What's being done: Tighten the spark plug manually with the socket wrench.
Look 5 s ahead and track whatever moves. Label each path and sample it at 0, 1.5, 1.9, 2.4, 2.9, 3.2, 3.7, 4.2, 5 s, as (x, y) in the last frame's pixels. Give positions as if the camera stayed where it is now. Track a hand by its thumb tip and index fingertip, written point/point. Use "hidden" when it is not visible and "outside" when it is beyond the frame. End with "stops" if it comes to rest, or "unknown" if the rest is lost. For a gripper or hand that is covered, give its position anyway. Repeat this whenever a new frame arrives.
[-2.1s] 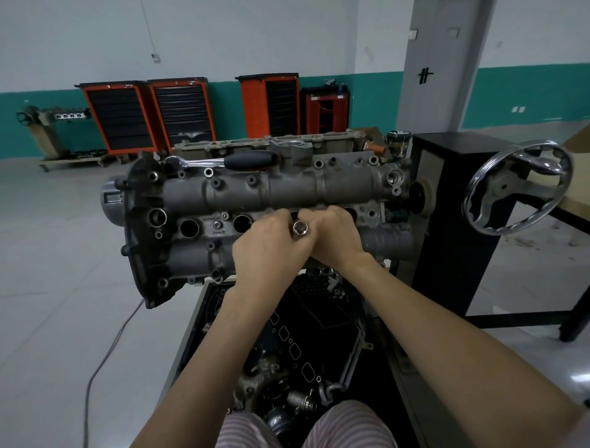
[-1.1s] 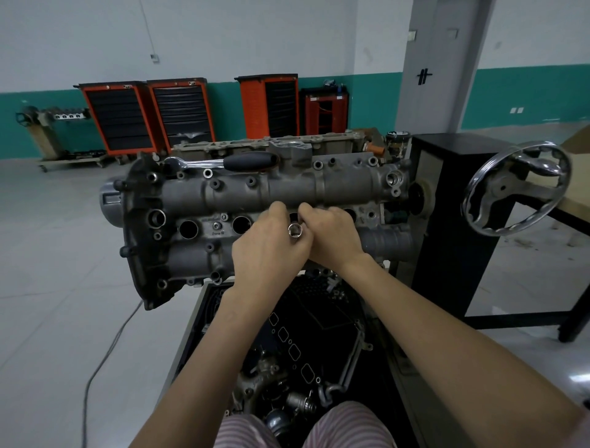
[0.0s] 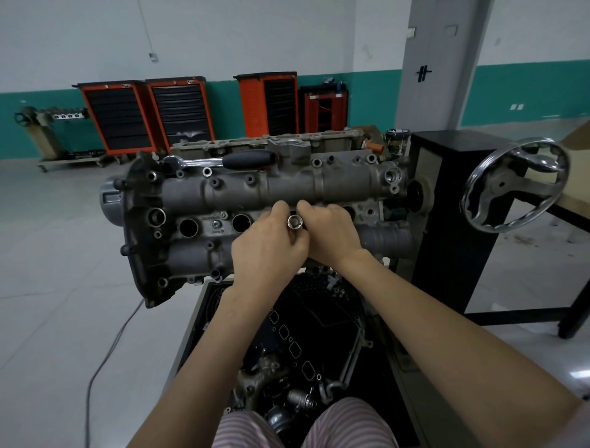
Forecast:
chrome spark plug socket with extension bar: (294, 222) (287, 220) (288, 225) (294, 228) (292, 229) (286, 230) (280, 235) (372, 235) (364, 226)
left hand: (299, 221)/(283, 227) (294, 214)/(284, 229) (298, 210)/(281, 235) (304, 210)/(284, 243) (300, 211)/(284, 241) (292, 212)/(284, 237) (295, 210)/(290, 245) (377, 220)/(358, 250) (364, 213)/(350, 238)
right hand: (297, 224)/(306, 223) (297, 232)/(305, 227) (296, 222)/(306, 232) (303, 230)/(309, 232) (300, 222)/(306, 227) (290, 220)/(303, 221) (298, 221)/(320, 218) (352, 223)/(366, 230) (353, 219)/(358, 219)

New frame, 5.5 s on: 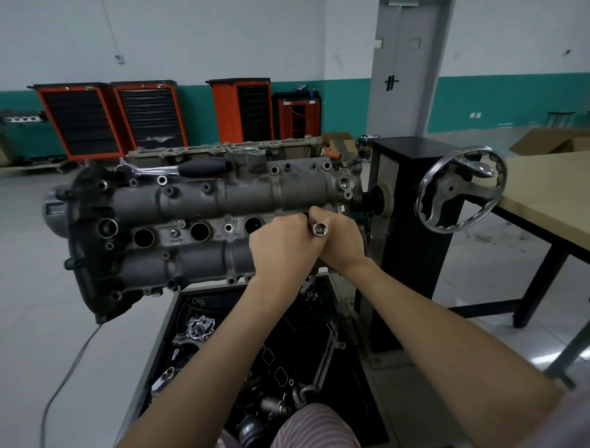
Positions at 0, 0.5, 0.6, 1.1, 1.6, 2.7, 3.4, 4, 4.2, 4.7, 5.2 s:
left hand: (314, 216)/(300, 244) (317, 215)/(300, 227) (317, 213)/(300, 234) (319, 209)/(300, 238) (317, 213)/(302, 239) (317, 215)/(298, 237) (337, 245)/(324, 206) (317, 223)/(320, 199) (315, 177)/(319, 159) (319, 219)/(327, 188) (304, 189)/(315, 166)
right hand: (311, 227)/(316, 227) (309, 226)/(314, 229) (310, 226)/(314, 230) (311, 225)/(313, 227) (311, 226)/(314, 227) (309, 229)/(314, 232) (304, 226)/(301, 226) (326, 197)/(306, 186) (310, 235)/(300, 215) (337, 174)/(328, 158) (313, 222)/(311, 203)

